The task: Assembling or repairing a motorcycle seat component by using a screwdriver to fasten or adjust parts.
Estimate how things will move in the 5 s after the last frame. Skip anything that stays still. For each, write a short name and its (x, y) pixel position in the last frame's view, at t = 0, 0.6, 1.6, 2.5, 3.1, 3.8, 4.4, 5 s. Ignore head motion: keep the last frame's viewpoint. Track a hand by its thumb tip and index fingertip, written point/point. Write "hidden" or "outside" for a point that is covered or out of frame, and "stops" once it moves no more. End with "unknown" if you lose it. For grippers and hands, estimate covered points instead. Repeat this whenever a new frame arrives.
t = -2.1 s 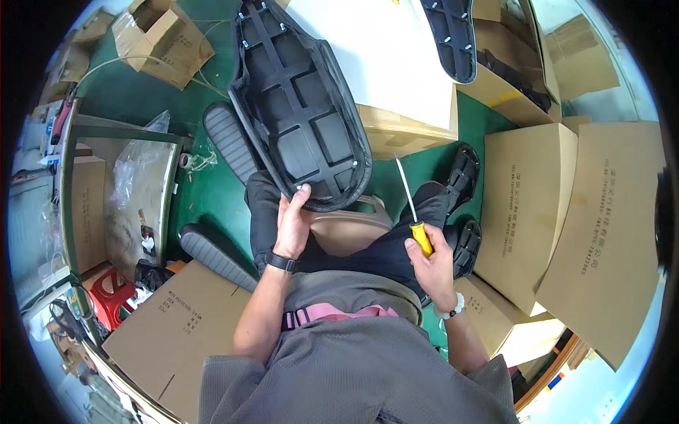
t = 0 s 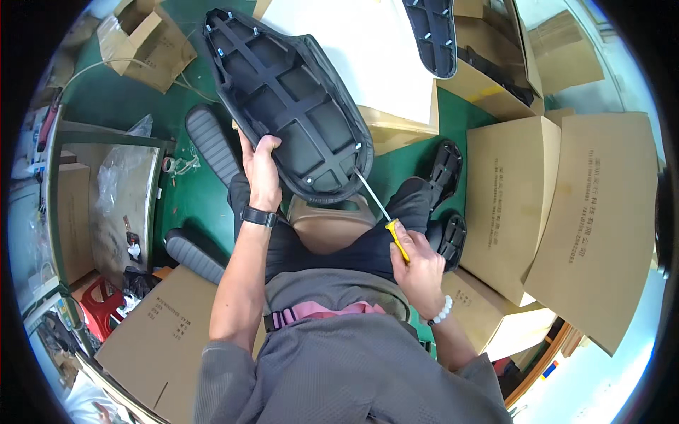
yellow-handled screwdriver: (388, 219) (393, 206) (413, 215) (402, 193) (401, 211) (406, 219) (405, 210) (430, 229)
left hand: (274, 140)/(251, 120) (280, 147)/(248, 125) (281, 135)/(264, 124) (232, 93)/(238, 94) stops
right hand: (395, 244)/(397, 221) (408, 237)/(403, 213) (410, 236)/(422, 223) (428, 203)/(422, 198) (414, 231)/(416, 214) (407, 243)/(417, 222) (428, 236)/(418, 210) (416, 246)/(425, 229)

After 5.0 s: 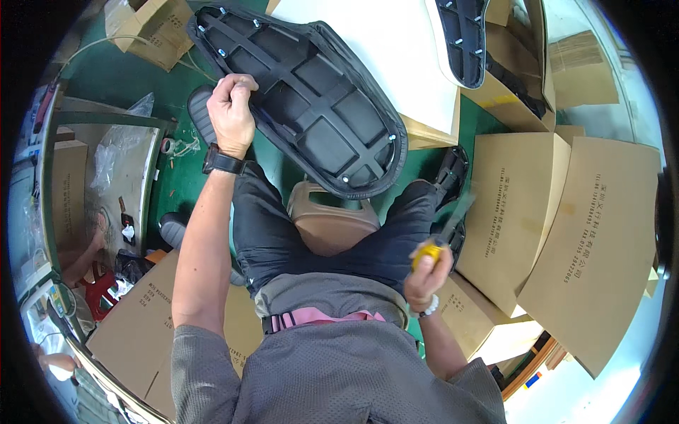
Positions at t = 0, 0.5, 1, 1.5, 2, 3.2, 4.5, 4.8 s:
yellow-handled screwdriver: (438, 241) (427, 227) (418, 204) (394, 236) (414, 220) (426, 215) (396, 232) (410, 229)
left hand: (239, 83)/(251, 86) (241, 84)/(250, 86) (244, 84)/(254, 88) (243, 81)/(251, 84) (241, 83)/(251, 86) (235, 83)/(248, 90) (224, 83)/(240, 90) (224, 87)/(239, 92)
right hand: (422, 256)/(432, 240) (437, 255)/(442, 231) (441, 221)/(437, 216) (395, 262)/(398, 242) (433, 249)/(425, 225) (415, 239)/(431, 223) (397, 263)/(402, 240) (414, 254)/(419, 233)

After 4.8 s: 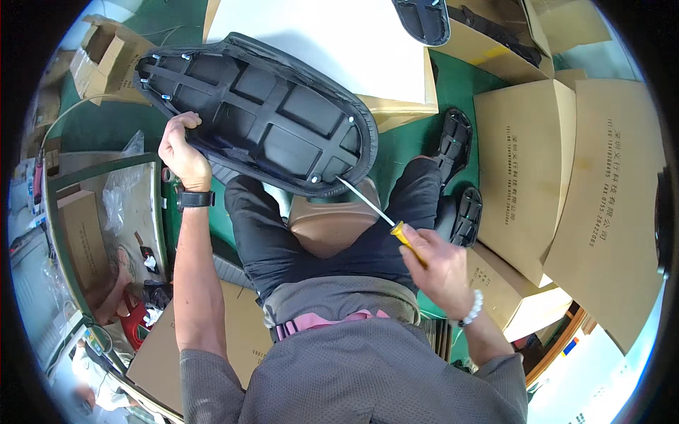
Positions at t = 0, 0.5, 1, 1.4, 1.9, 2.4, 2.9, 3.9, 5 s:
black motorcycle seat: (261, 112) (260, 113) (256, 113) (259, 104) (257, 107) (258, 104) (256, 101) (256, 97) (249, 102)
yellow-handled screwdriver: (393, 225) (388, 197) (376, 225) (375, 225) (393, 199) (376, 222) (408, 201) (372, 60) (372, 60)
left hand: (178, 124)/(194, 123) (179, 126)/(196, 125) (176, 125)/(194, 124) (177, 115)/(195, 116) (178, 117)/(195, 117) (179, 112)/(197, 113) (180, 115)/(194, 115) (303, 173)/(297, 170) (239, 158)/(229, 126)
right hand: (406, 249)/(407, 225) (419, 226)/(409, 203) (387, 254)/(387, 231) (379, 248)/(384, 227) (414, 221)/(413, 205) (379, 248)/(382, 227) (413, 218)/(423, 202) (320, 178)/(326, 165) (303, 182)/(310, 156)

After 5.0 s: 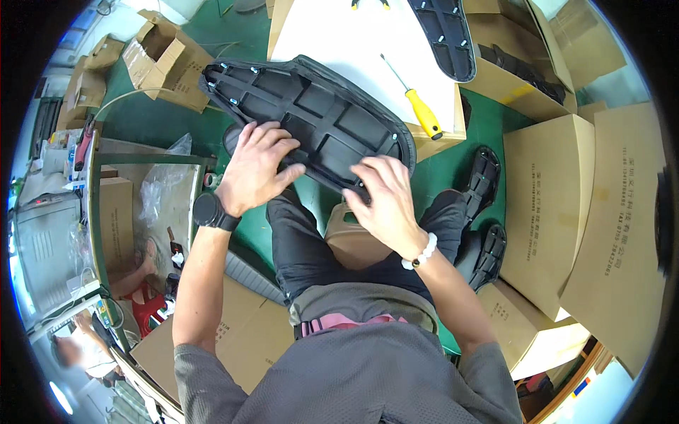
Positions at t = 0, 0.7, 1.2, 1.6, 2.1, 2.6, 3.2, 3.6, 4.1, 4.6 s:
black motorcycle seat: (311, 120) (309, 118) (305, 124) (306, 106) (301, 108) (302, 118) (302, 114) (295, 112) stops
yellow-handled screwdriver: (412, 96) (412, 96) (412, 96) (430, 115) (468, 179) (425, 176) (419, 149) (410, 156) (420, 150) (413, 146)
left hand: (297, 165)/(292, 136) (285, 165)/(290, 155) (282, 174)/(288, 162) (299, 162)/(300, 148) (326, 158)/(338, 125) (336, 164)/(352, 137) (334, 158)/(353, 132) (334, 153)/(350, 120) stops
right hand: (349, 192)/(357, 171) (340, 198)/(347, 186) (365, 170)/(366, 169) (428, 131)/(433, 110) (474, 218)/(481, 198) (439, 206)/(438, 182) (448, 176)/(434, 154) (420, 190)/(412, 165) (442, 183)/(431, 155) (436, 180)/(424, 154)

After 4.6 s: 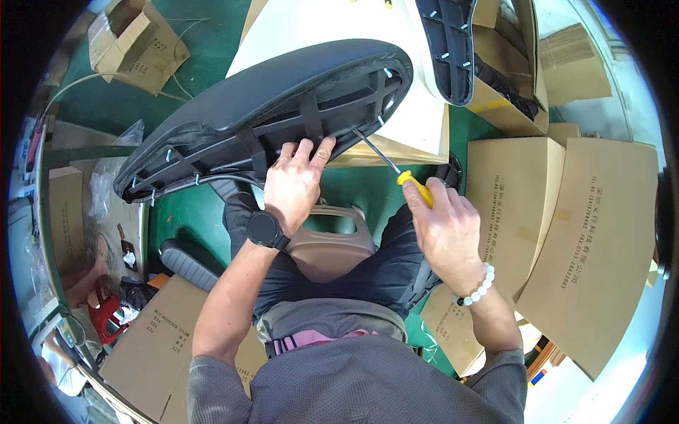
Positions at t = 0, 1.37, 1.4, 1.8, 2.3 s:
yellow-handled screwdriver: (401, 175) (455, 197) (464, 197) (434, 194) (424, 228)
left hand: (307, 171)/(328, 137) (303, 164)/(306, 133) (302, 164)/(306, 133) (296, 170)/(300, 146) (298, 172)/(302, 146)
right hand: (420, 212)/(412, 186) (446, 219)/(457, 205) (454, 219)/(466, 206) (431, 218)/(443, 201) (411, 248)/(425, 230)

